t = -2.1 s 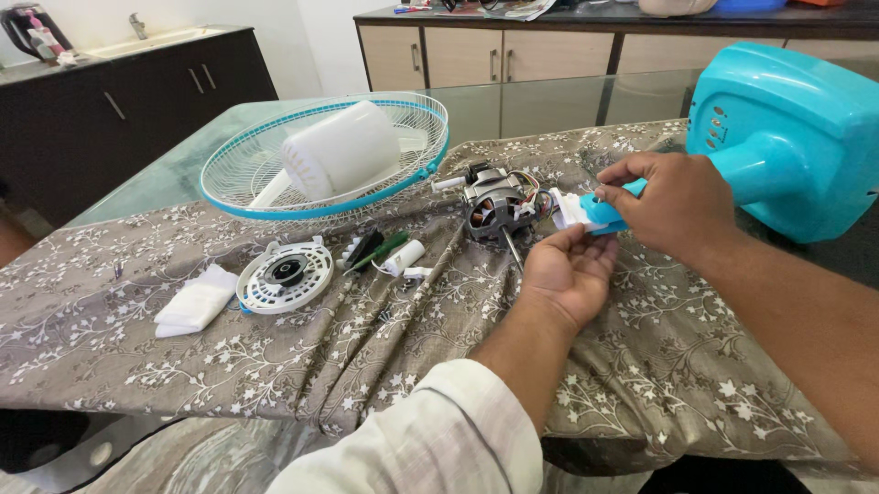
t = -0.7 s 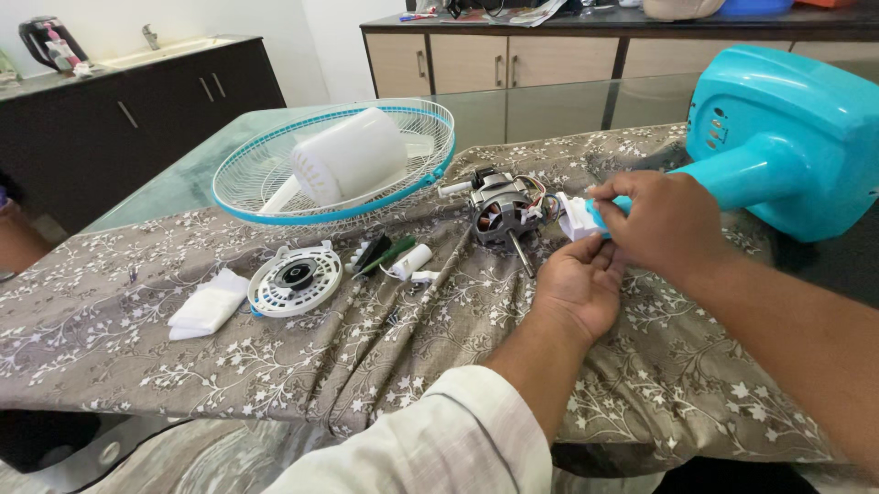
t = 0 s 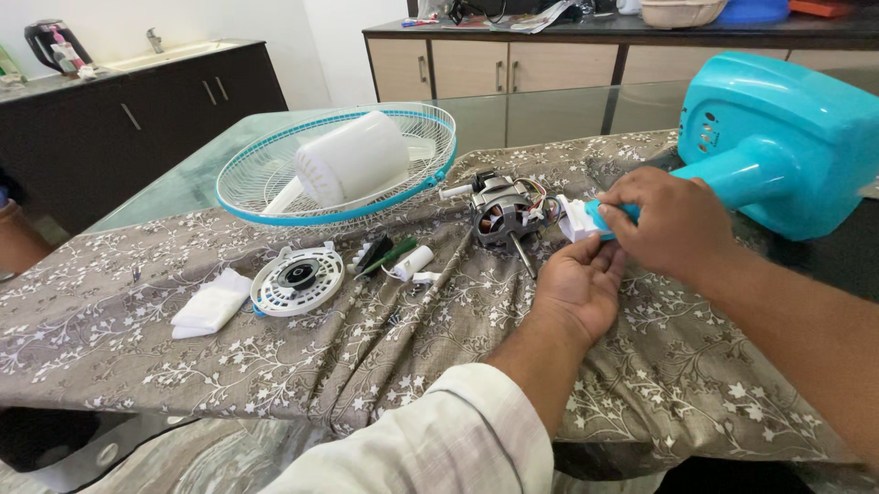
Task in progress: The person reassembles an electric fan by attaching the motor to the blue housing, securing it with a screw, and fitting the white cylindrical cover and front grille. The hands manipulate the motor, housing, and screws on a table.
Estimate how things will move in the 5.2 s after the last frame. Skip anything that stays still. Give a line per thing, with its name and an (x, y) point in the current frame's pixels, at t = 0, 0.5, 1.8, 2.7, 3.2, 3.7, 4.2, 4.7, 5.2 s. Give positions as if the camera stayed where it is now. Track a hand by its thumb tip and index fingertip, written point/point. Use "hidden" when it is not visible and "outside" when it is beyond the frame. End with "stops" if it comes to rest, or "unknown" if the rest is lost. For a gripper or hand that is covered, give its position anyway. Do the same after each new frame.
left hand: (593, 235)/(604, 226) (591, 235)/(606, 225) (581, 232)/(599, 225) (579, 231)/(598, 224) (576, 229)/(599, 225) (578, 229)/(597, 222) (582, 226)/(602, 225) (589, 227)/(605, 228) (607, 263)/(603, 246)
right hand: (598, 212)/(605, 202) (594, 227)/(604, 207) (602, 212)/(617, 203) (602, 211)/(619, 208) (598, 210)/(616, 209) (602, 213)/(616, 212) (633, 220)/(656, 223) (644, 238)/(649, 249) (673, 227)/(661, 251)

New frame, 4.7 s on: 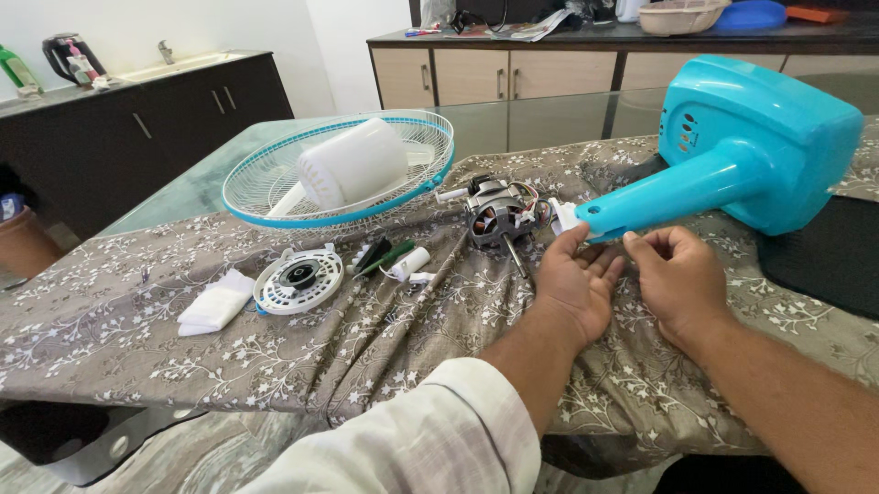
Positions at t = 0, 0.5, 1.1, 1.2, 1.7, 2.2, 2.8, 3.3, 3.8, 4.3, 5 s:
green screwdriver: (390, 255) (390, 255) (387, 261) (387, 262) (392, 217) (688, 216) (676, 160) (609, 153) (594, 158) stops
left hand: (579, 227)/(595, 228) (591, 259)/(587, 243) (350, 280)/(359, 272) (350, 279)/(359, 274) (366, 244)/(364, 242) (631, 266)/(621, 271) (582, 224)/(608, 230) (579, 220)/(606, 228) (584, 224)/(608, 228) (592, 235)/(610, 228) (591, 238)/(612, 234)
right hand: (630, 237)/(636, 248) (659, 226)/(647, 249) (645, 234)/(639, 255) (646, 235)/(641, 255) (624, 248)/(624, 260) (678, 221)/(669, 212) (652, 175)/(704, 117) (591, 169)/(616, 109) (588, 143)/(588, 126) (588, 138)/(591, 122) (586, 139)/(586, 113)

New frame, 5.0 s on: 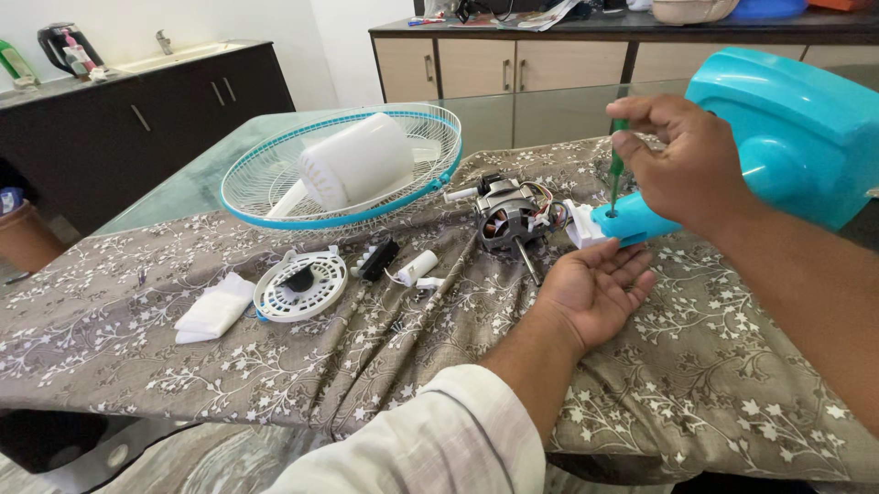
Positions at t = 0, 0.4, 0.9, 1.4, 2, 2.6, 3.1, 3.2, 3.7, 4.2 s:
right hand: (611, 137)/(611, 108) (608, 129)/(610, 115) (618, 128)/(628, 114) (620, 145)/(638, 118) (605, 142)/(624, 126) (625, 138)/(618, 117) (622, 134)/(619, 114) (623, 138)/(633, 116) (626, 136)/(645, 119) (622, 141)/(613, 118)

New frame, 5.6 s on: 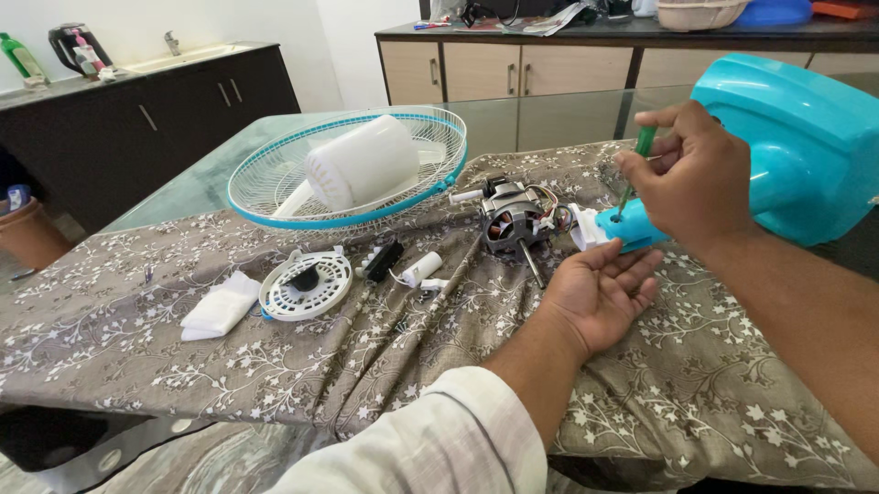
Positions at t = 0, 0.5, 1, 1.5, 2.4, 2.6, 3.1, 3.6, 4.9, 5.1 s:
green screwdriver: (636, 165) (642, 167) (623, 167) (629, 164) (626, 164) (632, 161) (621, 158) (629, 161) (710, 199) (718, 246)
left hand: (615, 242)/(637, 237) (616, 243)/(636, 238) (616, 244)/(635, 238) (615, 243)/(635, 236) (617, 243)/(635, 235) (615, 243)/(634, 237) (619, 243)/(635, 236) (616, 244)/(633, 236) (625, 249)/(643, 247) (677, 263)/(695, 270)
right hand: (621, 158)/(646, 126) (631, 161)/(659, 130) (604, 157)/(620, 131) (608, 155)/(639, 128) (609, 156)/(638, 125) (625, 153)/(647, 118) (609, 155)/(630, 118) (619, 163)/(650, 110) (710, 177)/(755, 153) (718, 219)/(752, 205)

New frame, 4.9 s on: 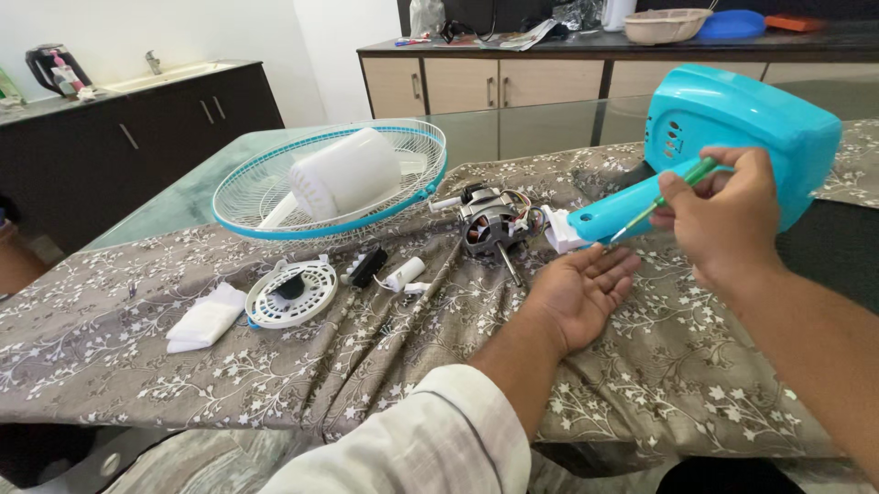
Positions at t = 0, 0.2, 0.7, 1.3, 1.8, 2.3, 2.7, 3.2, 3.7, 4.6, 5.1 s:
blue fan base housing: (728, 158) (728, 158) (728, 158) (706, 176) (713, 171) (719, 181) (718, 183) (725, 177) (769, 178) (807, 210) (797, 214)
metal fan motor: (490, 222) (490, 222) (490, 222) (490, 222) (490, 222) (490, 222) (490, 222) (487, 211) (492, 212) (530, 242) (533, 242)
green screwdriver: (668, 196) (677, 240) (532, 251) (353, 305) (360, 308) (361, 308) (351, 319) stops
left hand: (596, 246)/(612, 244) (642, 257)/(659, 263) (517, 292)/(529, 284) (349, 335)/(343, 317) (371, 324)/(349, 305) (369, 321)/(351, 305) (439, 272)/(428, 267) (497, 204)/(515, 248) (504, 208)/(519, 248) (563, 246)/(559, 286) (570, 253)/(570, 290)
right hand: (666, 177)/(705, 153) (675, 215)/(706, 201) (640, 244)/(641, 251) (672, 197)/(651, 225) (664, 193)/(660, 198) (663, 205)/(663, 208) (664, 202)/(652, 215) (668, 185)/(659, 194) (700, 183)/(688, 194) (756, 220)/(745, 225) (763, 217)/(745, 226)

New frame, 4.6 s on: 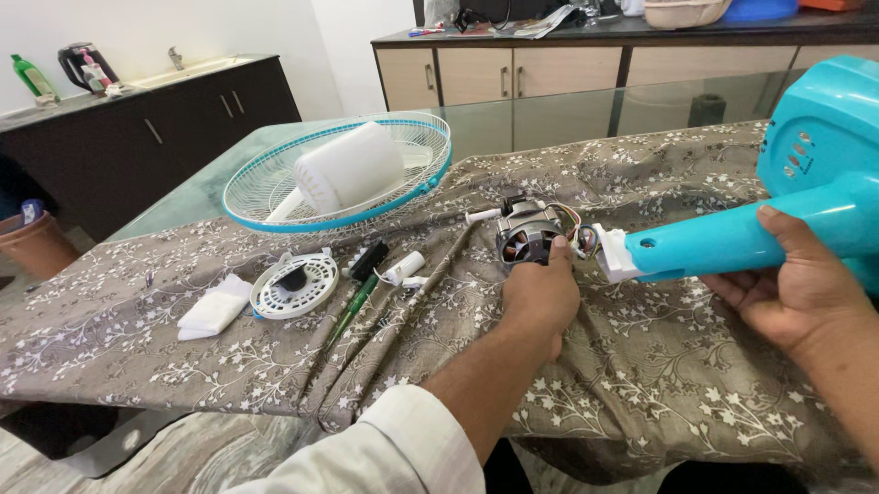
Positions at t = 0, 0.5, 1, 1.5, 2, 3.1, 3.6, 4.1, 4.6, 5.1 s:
blue fan base housing: (816, 200) (804, 205) (757, 238) (739, 247) stops
white cylindrical motor cover: (349, 167) (349, 167) (349, 167) (349, 167) (349, 167) (378, 113) (590, 221) (538, 221) (399, 245) (413, 250)
left hand: (561, 237)/(558, 277) (569, 244)/(569, 282) (527, 284)/(512, 299) (370, 238)/(358, 244) (349, 183)/(289, 133) (385, 190)/(306, 129) (510, 255)/(495, 183) (441, 214)/(510, 228) (312, 235)/(386, 213) (329, 229)/(401, 219)
right hand: (763, 211)/(753, 217) (770, 208)/(754, 217) (763, 243)/(756, 261) (556, 307)/(589, 322) (541, 306)/(571, 318) (561, 295)/(580, 314) (694, 206)/(608, 240) (582, 269)/(573, 231) (583, 285)/(577, 299) (545, 261)/(541, 292)

